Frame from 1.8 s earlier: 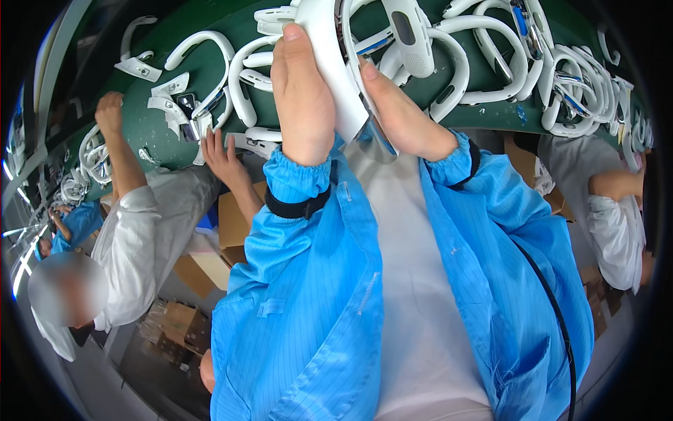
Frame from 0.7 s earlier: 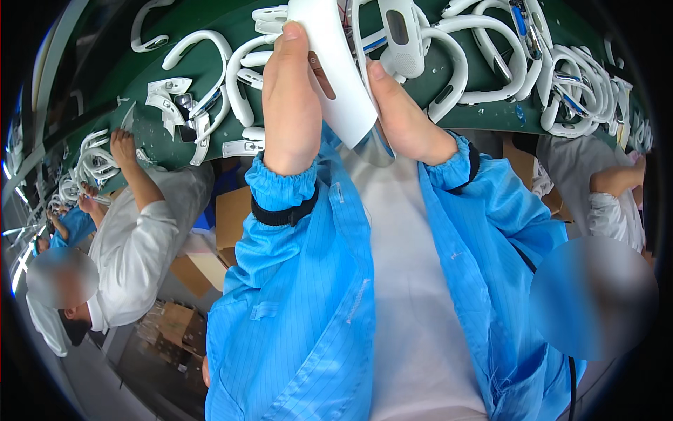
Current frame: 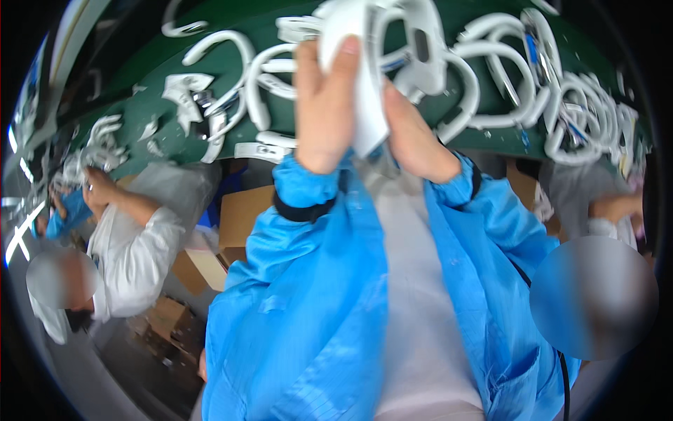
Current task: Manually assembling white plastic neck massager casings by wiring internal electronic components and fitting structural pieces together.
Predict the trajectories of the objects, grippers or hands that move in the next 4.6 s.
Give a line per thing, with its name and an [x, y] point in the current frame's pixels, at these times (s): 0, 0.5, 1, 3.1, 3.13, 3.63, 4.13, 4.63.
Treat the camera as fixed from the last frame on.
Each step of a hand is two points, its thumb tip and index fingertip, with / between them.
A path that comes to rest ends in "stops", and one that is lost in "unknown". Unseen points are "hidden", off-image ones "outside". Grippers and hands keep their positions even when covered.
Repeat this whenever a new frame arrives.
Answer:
white U-shaped neck massager body with circuit board and battery: [379, 72] hidden hidden [370, 47] [371, 49] [404, 38] [404, 36] [395, 38]
white curved outer cover with oval slot: [360, 74] [364, 28] [320, 37] [291, 46] [299, 46] [410, 62] [395, 67] [371, 55]
left hand: [346, 46]/[348, 48] [388, 51]/[353, 37] [335, 63]/[321, 47] [336, 84]/[312, 51] [343, 86]/[314, 51] [396, 121]/[376, 86] [386, 120]/[368, 79] [369, 108]/[350, 74]

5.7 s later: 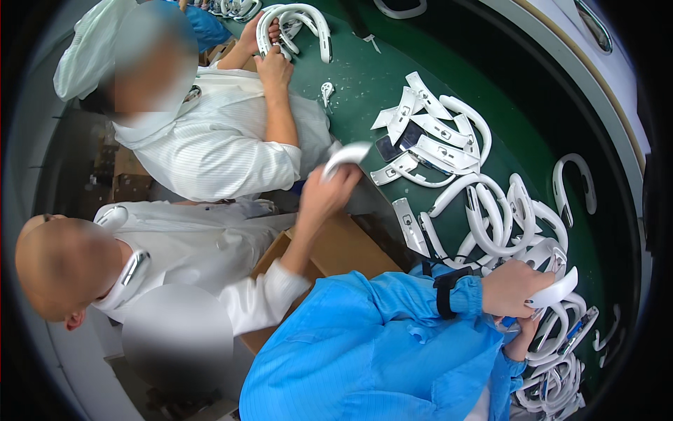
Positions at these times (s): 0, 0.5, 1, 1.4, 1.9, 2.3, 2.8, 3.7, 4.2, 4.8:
white U-shaped neck massager body with circuit board and battery: [549, 263] [544, 302] [541, 283] [536, 289] [535, 292] [535, 301] [536, 301] [532, 304] [531, 309] [523, 311]
white curved outer cover with oval slot: [554, 292] [551, 283] [542, 258] [542, 271] [540, 274] [540, 294] [541, 297] [532, 290] [532, 300] [526, 296]
left hand: [527, 311]/[543, 285] [535, 311]/[546, 277] [542, 259]/[530, 273] [545, 270]/[536, 281] [548, 274]/[541, 263] [560, 299]/[543, 276] [563, 286]/[551, 277] [552, 267]/[547, 280] [556, 273]/[555, 287] [543, 300]/[532, 292]
right hand: [524, 316]/[532, 293] [522, 319]/[526, 298] [540, 295]/[532, 270] [538, 299]/[531, 270] [541, 304]/[533, 272] [539, 303]/[532, 275] [541, 309]/[529, 275] [538, 318]/[530, 283] [538, 316]/[514, 295] [531, 316]/[512, 293]

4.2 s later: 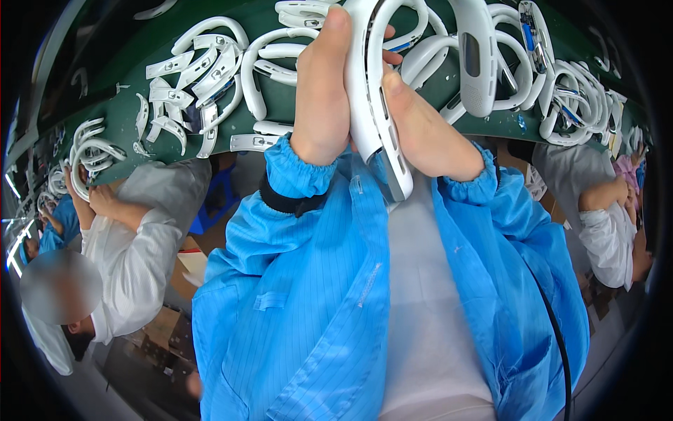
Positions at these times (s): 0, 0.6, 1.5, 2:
white U-shaped neck massager body with circuit board and battery: [376, 79] [369, 94] [375, 83] [372, 52]
white curved outer cover with oval slot: [357, 72] [344, 80] [345, 64] [342, 57]
left hand: [312, 17]/[380, 19] [357, 55]/[362, 61] [368, 61]/[349, 67] [374, 77]/[324, 45]
right hand: [389, 74]/[345, 92] [379, 87]/[334, 96] [380, 95]/[344, 92] [380, 121]/[351, 110]

